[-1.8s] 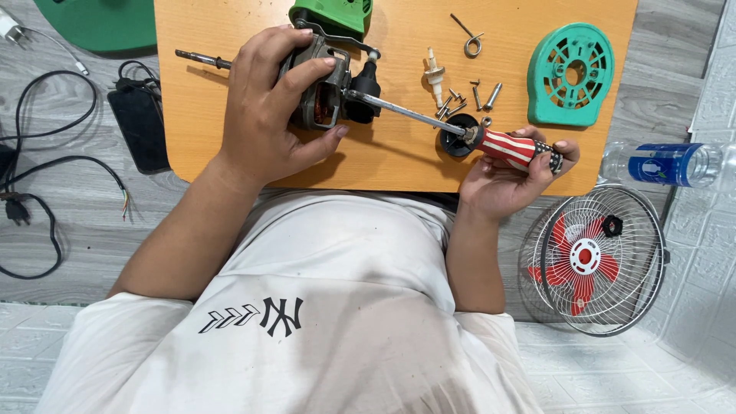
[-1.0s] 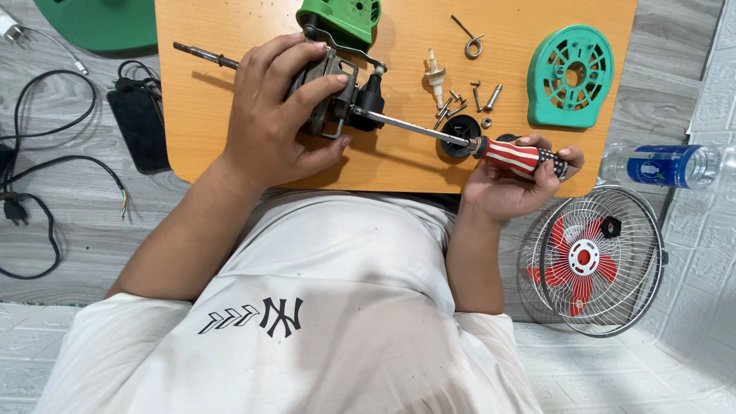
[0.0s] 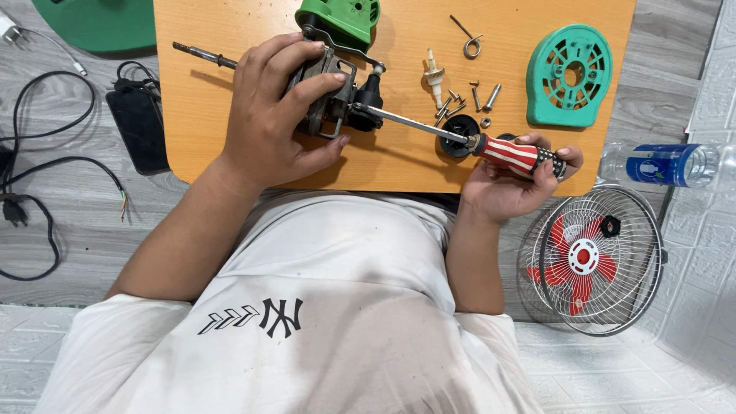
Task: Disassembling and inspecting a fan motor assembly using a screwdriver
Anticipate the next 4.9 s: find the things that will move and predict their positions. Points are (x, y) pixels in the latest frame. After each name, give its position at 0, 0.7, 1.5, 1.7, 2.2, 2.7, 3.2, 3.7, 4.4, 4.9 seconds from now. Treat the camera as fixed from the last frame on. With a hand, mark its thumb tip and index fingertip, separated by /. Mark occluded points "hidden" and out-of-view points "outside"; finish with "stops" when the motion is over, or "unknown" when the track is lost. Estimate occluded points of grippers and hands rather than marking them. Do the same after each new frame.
screwdriver with flag-pattern handle: (474, 144) (474, 143) (474, 150) (474, 145) (471, 149) (469, 155) (472, 163) (468, 164) (474, 163) (471, 154)
left hand: (350, 130)/(345, 78) (348, 129)/(345, 78) (345, 131)/(344, 82) (343, 131)/(341, 80) (341, 129)/(336, 75) (340, 128)/(338, 77) (336, 131)/(336, 80) (336, 124)/(332, 71) stops
right hand: (547, 162)/(566, 151) (550, 160)/(566, 148) (547, 171)/(569, 163) (546, 168)/(568, 159) (544, 169)/(565, 159) (540, 181)/(565, 178) (548, 226)/(570, 195) (501, 206)/(520, 225) (507, 188)/(528, 225) (533, 201)/(564, 166)

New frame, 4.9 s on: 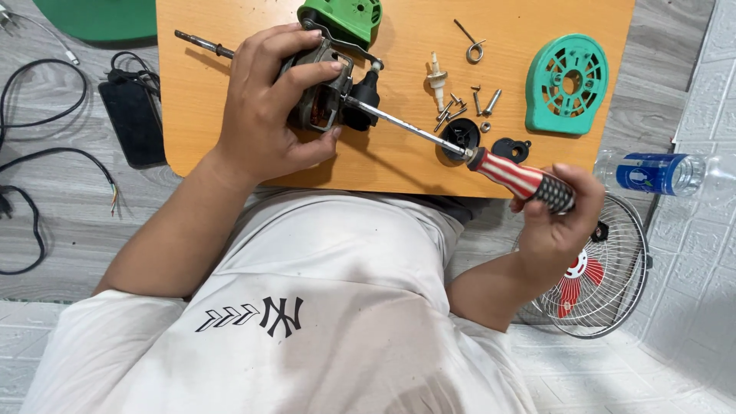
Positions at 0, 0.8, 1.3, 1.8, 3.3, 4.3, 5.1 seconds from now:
right hand: (533, 204)/(563, 171) (563, 186)/(578, 156) (549, 199)/(568, 163) (517, 223)/(584, 217) (518, 201)/(582, 186) (518, 212)/(572, 212) (534, 223)/(567, 171)

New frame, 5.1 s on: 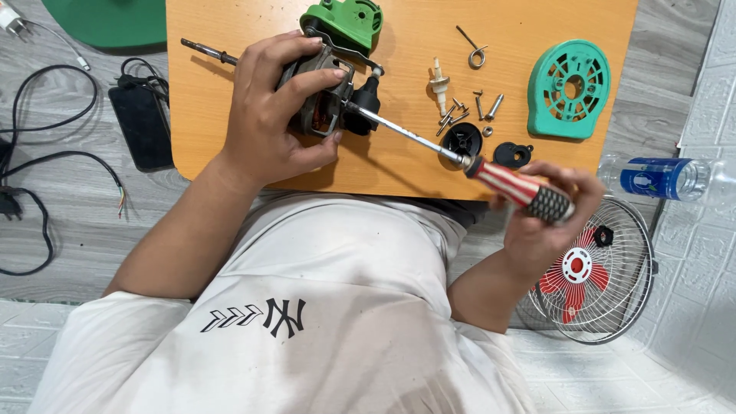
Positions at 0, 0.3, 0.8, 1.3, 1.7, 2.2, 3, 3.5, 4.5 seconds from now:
screwdriver with flag-pattern handle: (469, 164) (472, 156) (467, 167) (468, 162) (468, 161) (468, 161) (464, 162) (474, 163) (543, 153)
left hand: (340, 127)/(343, 76) (339, 126)/(344, 77) (341, 128)/(345, 77) (341, 127)/(343, 76) (341, 128)/(343, 77) (343, 118)/(348, 87) (345, 127)/(359, 110) (360, 130)/(355, 116) (412, 125)/(407, 133)
right hand: (536, 226)/(568, 174) (525, 199)/(567, 195) (508, 215)/(558, 219) (525, 194)/(571, 168) (542, 210)/(606, 158) (545, 189)/(575, 162) (514, 196)/(552, 189) (524, 198)/(560, 190) (573, 197)/(605, 195)

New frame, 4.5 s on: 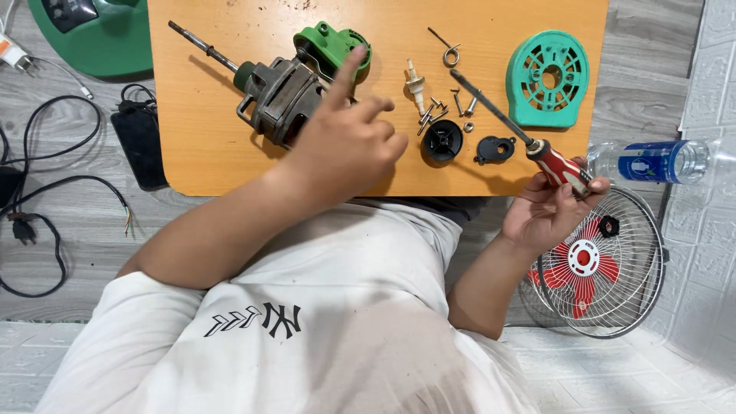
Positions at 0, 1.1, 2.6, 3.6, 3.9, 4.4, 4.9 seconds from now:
screwdriver with flag-pattern handle: (531, 145) (467, 155) (449, 158) stops
left hand: (393, 127)/(389, 135) (338, 154)/(331, 87) (338, 130)/(334, 100) (332, 129)/(331, 97) (328, 127)/(328, 94) (332, 127)/(330, 94) (337, 133)/(333, 98)
right hand: (565, 186)/(596, 182) (536, 173)/(551, 164) (516, 171)/(532, 162) (503, 193)/(527, 191) (500, 192)/(523, 188) (509, 187)/(527, 182) (546, 190)/(526, 163)

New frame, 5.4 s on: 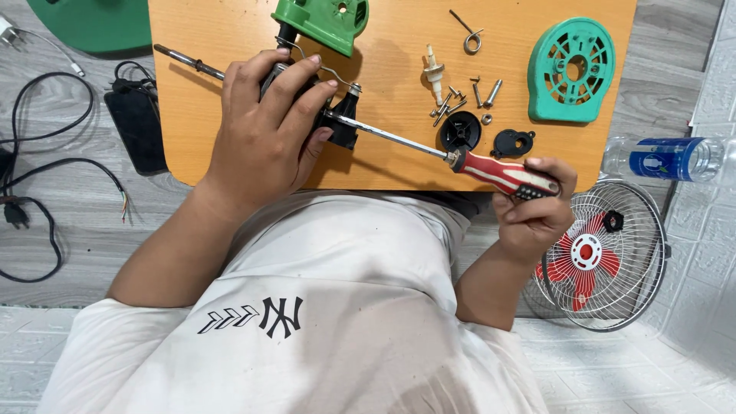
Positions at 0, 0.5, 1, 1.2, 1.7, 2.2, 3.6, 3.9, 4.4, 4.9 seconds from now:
screwdriver with flag-pattern handle: (453, 159) (453, 161) (456, 161) (456, 158) (458, 160) (455, 164) (455, 148) (459, 157) (453, 159) (472, 144)
left hand: (335, 119)/(335, 83) (333, 115)/(329, 97) (333, 115)/(333, 95) (334, 113)/(332, 94) (335, 111)/(333, 91) (334, 112)/(329, 93) (335, 108)/(331, 93) (334, 111)/(334, 91) (336, 112)/(330, 94) (331, 112)/(332, 97)
right hand: (491, 192)/(511, 216) (497, 206)/(554, 191) (498, 202)/(562, 178) (526, 188)/(547, 166) (503, 201)/(569, 184) (497, 214)/(567, 188) (562, 182)/(543, 140) (515, 205)/(568, 164) (514, 183)/(536, 172) (529, 183)/(562, 169)

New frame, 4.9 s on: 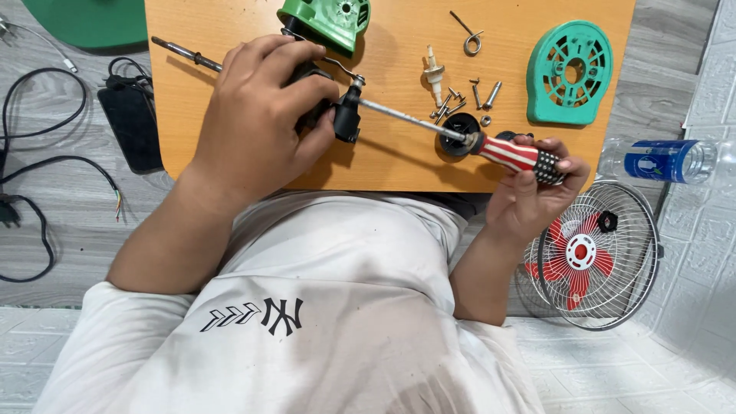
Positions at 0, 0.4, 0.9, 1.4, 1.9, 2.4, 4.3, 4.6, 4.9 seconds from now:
fan motor assembly with green bracket: (292, 90) (289, 88) (296, 88) (296, 88) (296, 88) (288, 82) hidden (259, 26) (312, 53)
screwdriver with flag-pattern handle: (470, 141) (515, 150) (557, 171) (539, 180) (544, 181) (549, 178) (538, 184) (531, 178) (517, 182)
left hand: (330, 109)/(330, 94) (333, 100)/(332, 94) (419, 158)/(415, 160) (422, 121)/(420, 127) (379, 147)/(378, 121) (305, 114)/(315, 67) unknown
right hand: (528, 181)/(561, 167) (572, 176)/(587, 161) (591, 177)/(598, 158) (589, 176)/(593, 161) (591, 180)/(598, 158) (593, 175)/(598, 152) (592, 174)/(596, 152) (590, 178)/(592, 149) (587, 190)/(583, 149)

